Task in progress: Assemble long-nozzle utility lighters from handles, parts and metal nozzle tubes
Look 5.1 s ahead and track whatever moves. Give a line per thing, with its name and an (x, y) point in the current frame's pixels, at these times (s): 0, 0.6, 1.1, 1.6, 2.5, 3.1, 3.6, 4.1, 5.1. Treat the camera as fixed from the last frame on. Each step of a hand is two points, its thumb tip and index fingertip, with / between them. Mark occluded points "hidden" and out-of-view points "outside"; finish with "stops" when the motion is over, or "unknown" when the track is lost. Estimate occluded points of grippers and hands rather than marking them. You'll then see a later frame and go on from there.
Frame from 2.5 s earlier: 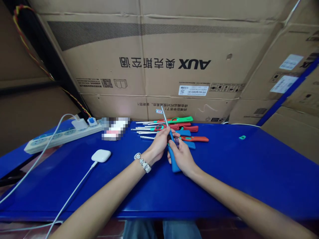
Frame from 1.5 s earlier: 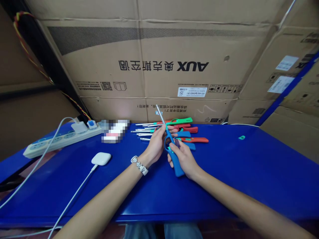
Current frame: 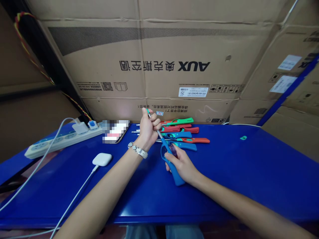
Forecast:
blue lighter handle shell: (173, 167) (183, 159) (187, 154) (182, 152) (176, 141) (172, 141) (171, 144) (174, 149) (182, 151)
metal nozzle tube with clear fuel tank: (158, 131) (161, 122) (169, 120) (161, 122) (158, 118) (151, 125) (150, 128) (153, 134) (162, 142)
left hand: (146, 104)/(153, 112) (154, 118)/(154, 113) (159, 134)/(160, 133) (158, 137)/(160, 136) (172, 134)/(171, 135) (169, 133)/(166, 135) (166, 135)/(165, 138) (165, 137)/(164, 139) (161, 138)/(154, 138)
right hand: (163, 152)/(167, 155) (173, 145)/(176, 148) (177, 140)/(180, 144) (177, 141)/(177, 145) (173, 143)/(173, 140) (170, 143)/(170, 141) stops

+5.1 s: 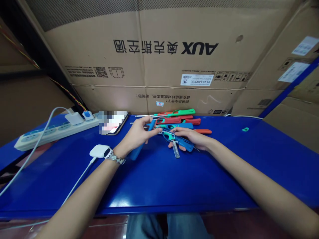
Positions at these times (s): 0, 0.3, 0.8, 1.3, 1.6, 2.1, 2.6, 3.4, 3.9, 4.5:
blue lighter handle shell: (183, 143) (183, 144) (184, 143) (184, 143) (184, 142) (184, 142) (184, 141) (185, 137) (184, 135) (181, 134)
blue handle cover half: (140, 146) (155, 132) (155, 133) (153, 134) (153, 134) (151, 132) (152, 136) (153, 145) (175, 135) (176, 131)
metal nozzle tube with clear fuel tank: (165, 131) (165, 133) (166, 134) (166, 135) (164, 134) hidden hidden (134, 139) stops
left hand: (162, 129)/(154, 128) (158, 133)/(158, 131) (157, 133)/(156, 132) (156, 135)/(155, 134) (156, 136)/(154, 135) (153, 135)/(152, 134) (155, 139)/(152, 140) (165, 118)/(162, 129) (173, 107)/(176, 114) (177, 109)/(175, 117)
right hand: (172, 133)/(171, 135) (172, 134)/(173, 134) (174, 133)/(176, 134) (175, 133)/(175, 135) (175, 132)/(175, 134) (175, 131)/(177, 133) (176, 131)/(178, 134) (179, 125)/(180, 127) (182, 125)/(180, 126) (175, 139)/(175, 128)

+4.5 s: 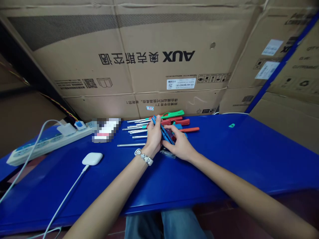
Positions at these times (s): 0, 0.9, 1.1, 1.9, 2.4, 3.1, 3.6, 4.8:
blue lighter handle shell: (168, 135) (206, 123) (206, 123) (202, 124) stops
metal nozzle tube with clear fuel tank: (131, 145) (131, 145) (131, 145) (131, 145) (131, 145) (124, 145) (128, 145) (133, 139)
blue long-nozzle lighter with green collar: hidden (173, 135) (173, 135) (173, 135) (170, 136) (168, 132) (180, 134) (186, 127)
left hand: (162, 113)/(162, 120) (195, 116)/(192, 118) (199, 120)/(196, 123) (165, 130)/(164, 135) (150, 134)/(152, 135) (156, 155)/(156, 142) (166, 155)/(165, 146) (165, 145)/(166, 144)
right hand: (163, 141)/(163, 130) (209, 121)/(211, 121) (207, 120)/(210, 120) (175, 148)/(170, 144) (169, 141)/(168, 137) (169, 133)/(166, 132) (184, 131)/(182, 134) (180, 134)/(178, 131)

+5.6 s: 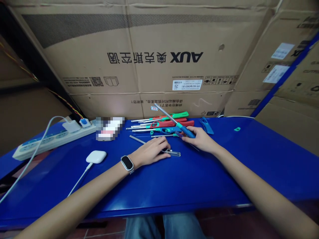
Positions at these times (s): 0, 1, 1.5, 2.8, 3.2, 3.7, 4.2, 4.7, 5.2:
metal nozzle tube with clear fuel tank: (139, 140) (141, 133) (141, 133) (141, 133) (142, 134) stops
blue long-nozzle lighter with green collar: (187, 131) (184, 138) (170, 143) (171, 154) stops
purple igniter with red wire: (172, 146) (172, 146) (164, 151) (156, 161) (157, 160) (156, 157) (156, 155) (153, 143) (187, 119)
left hand: (171, 156)/(170, 150) (169, 130)/(173, 129) (163, 154)/(165, 151) (155, 162)/(158, 161) (155, 161)/(158, 160) (154, 157)/(156, 156) (154, 155)/(155, 154) (153, 139)/(153, 140) (180, 127)/(177, 129)
right hand: (181, 138)/(179, 134) (178, 147)/(176, 144) (168, 152)/(168, 149) (168, 148)/(164, 148) (172, 146)/(170, 149) (175, 147)/(173, 146) (162, 142)/(160, 144) (158, 150)/(164, 148) (180, 121)/(184, 126)

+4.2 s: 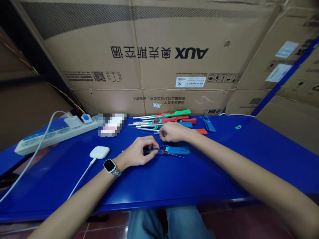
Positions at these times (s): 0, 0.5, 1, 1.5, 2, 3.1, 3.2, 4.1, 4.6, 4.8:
blue long-nozzle lighter with green collar: (175, 151) (175, 151) (175, 151) (167, 143) (165, 142) (165, 143) (165, 143) (164, 143) (160, 144) (160, 144)
purple igniter with red wire: (160, 151) (157, 139) (191, 116) (181, 120) (176, 121) (178, 122) (177, 122) (172, 121) (176, 123) (175, 123)
left hand: (158, 152)/(159, 151) (158, 135)/(157, 136) (185, 124)/(181, 126) (175, 147)/(174, 141) (172, 146)/(170, 140) (172, 146)/(170, 141) (172, 146)/(170, 141) (171, 144)/(170, 139) (179, 120)/(183, 119) (184, 123)/(183, 123)
right hand: (165, 139)/(163, 141) (162, 146)/(167, 144) (185, 118)/(188, 123) (174, 123)/(180, 127) (168, 128)/(175, 129) (173, 128)/(172, 129) (173, 128)/(170, 128) (170, 126)/(171, 125) (175, 125)/(172, 128) (174, 129)/(174, 124)

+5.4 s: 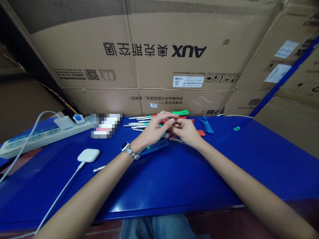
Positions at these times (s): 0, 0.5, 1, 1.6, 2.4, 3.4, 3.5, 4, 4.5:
left hand: (174, 120)/(180, 118) (175, 120)/(168, 120) (174, 119)/(171, 119) (175, 120)/(170, 120) (171, 118)/(174, 118) (171, 120)/(173, 121) (172, 121)/(171, 121) stops

